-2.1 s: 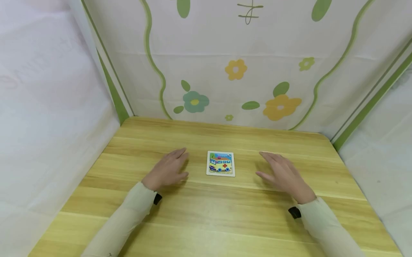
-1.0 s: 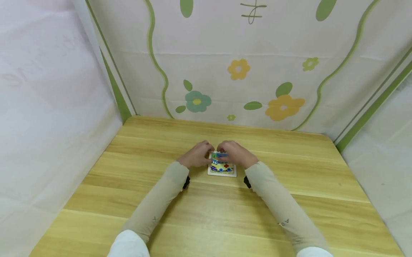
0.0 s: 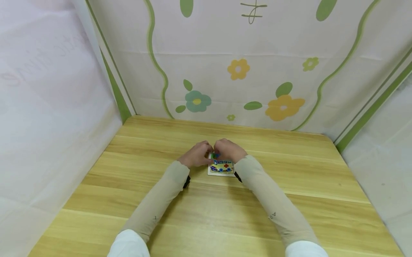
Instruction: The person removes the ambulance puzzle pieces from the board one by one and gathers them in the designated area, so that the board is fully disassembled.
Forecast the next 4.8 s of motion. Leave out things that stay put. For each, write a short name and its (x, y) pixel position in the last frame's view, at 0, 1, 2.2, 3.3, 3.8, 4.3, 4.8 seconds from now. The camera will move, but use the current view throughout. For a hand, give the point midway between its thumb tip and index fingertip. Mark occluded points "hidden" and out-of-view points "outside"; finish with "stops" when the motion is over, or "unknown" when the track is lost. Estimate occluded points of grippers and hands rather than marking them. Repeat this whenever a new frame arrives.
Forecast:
green tree puzzle piece: (213, 156) (214, 155) (223, 150) (255, 154) (255, 155) hidden hidden
right hand: (216, 160) (216, 157) (226, 147) (260, 151) (258, 152) (245, 152) (225, 155)

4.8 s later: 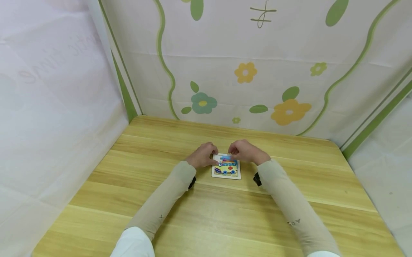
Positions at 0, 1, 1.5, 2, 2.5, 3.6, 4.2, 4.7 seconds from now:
blue sky puzzle piece with red siren: (226, 159) (226, 159) (226, 159) (225, 158) (226, 158) (229, 156) (258, 157) (276, 159)
right hand: (230, 158) (228, 162) (228, 161) (229, 160) (230, 158) (234, 154) (263, 156) (281, 157)

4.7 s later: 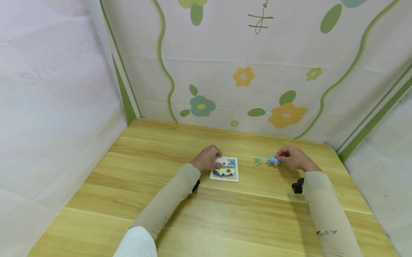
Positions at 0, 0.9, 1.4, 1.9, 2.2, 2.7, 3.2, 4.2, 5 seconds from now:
right hand: (278, 159) (277, 162) (268, 159) (241, 161) (234, 163) (233, 164) (233, 165) (234, 163) (238, 158)

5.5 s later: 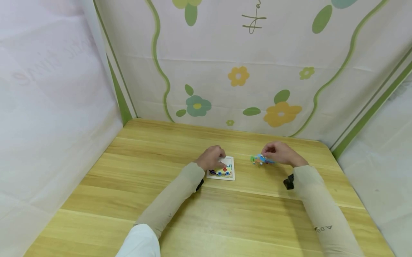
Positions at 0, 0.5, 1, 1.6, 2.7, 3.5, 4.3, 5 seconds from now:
blue corner puzzle piece: (261, 158) (282, 160) (284, 164) stops
ambulance windshield puzzle piece: hidden hidden hidden hidden (214, 165) (214, 165) (215, 165) (243, 164)
left hand: (226, 163) (226, 163) (226, 163) (226, 163) (216, 167) stops
right hand: (265, 156) (286, 157) (287, 161) (285, 160) (217, 167) (216, 170) (216, 164) (246, 163)

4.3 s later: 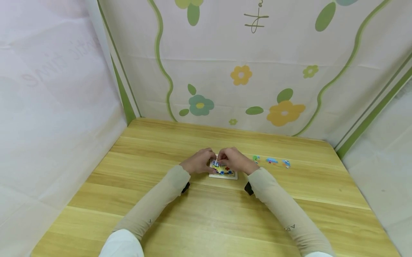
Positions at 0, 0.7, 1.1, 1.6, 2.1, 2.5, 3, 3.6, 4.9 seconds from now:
ambulance windshield puzzle piece: (217, 164) (245, 163) (258, 167) stops
right hand: (219, 163) (248, 162) (262, 166) (261, 168) (259, 166) (237, 167) (225, 165) (225, 165) (223, 161)

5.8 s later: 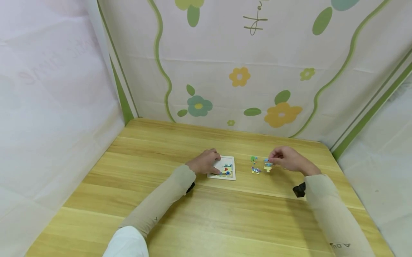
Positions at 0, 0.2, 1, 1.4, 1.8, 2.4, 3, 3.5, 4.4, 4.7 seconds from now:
left hand: (221, 168) (221, 168) (221, 167) (221, 168) (222, 167) (221, 167) (225, 167) (229, 170) stops
right hand: (271, 162) (277, 166) (272, 168) (272, 169) (261, 166) (234, 167) (232, 170) (231, 170) (233, 165) (235, 164)

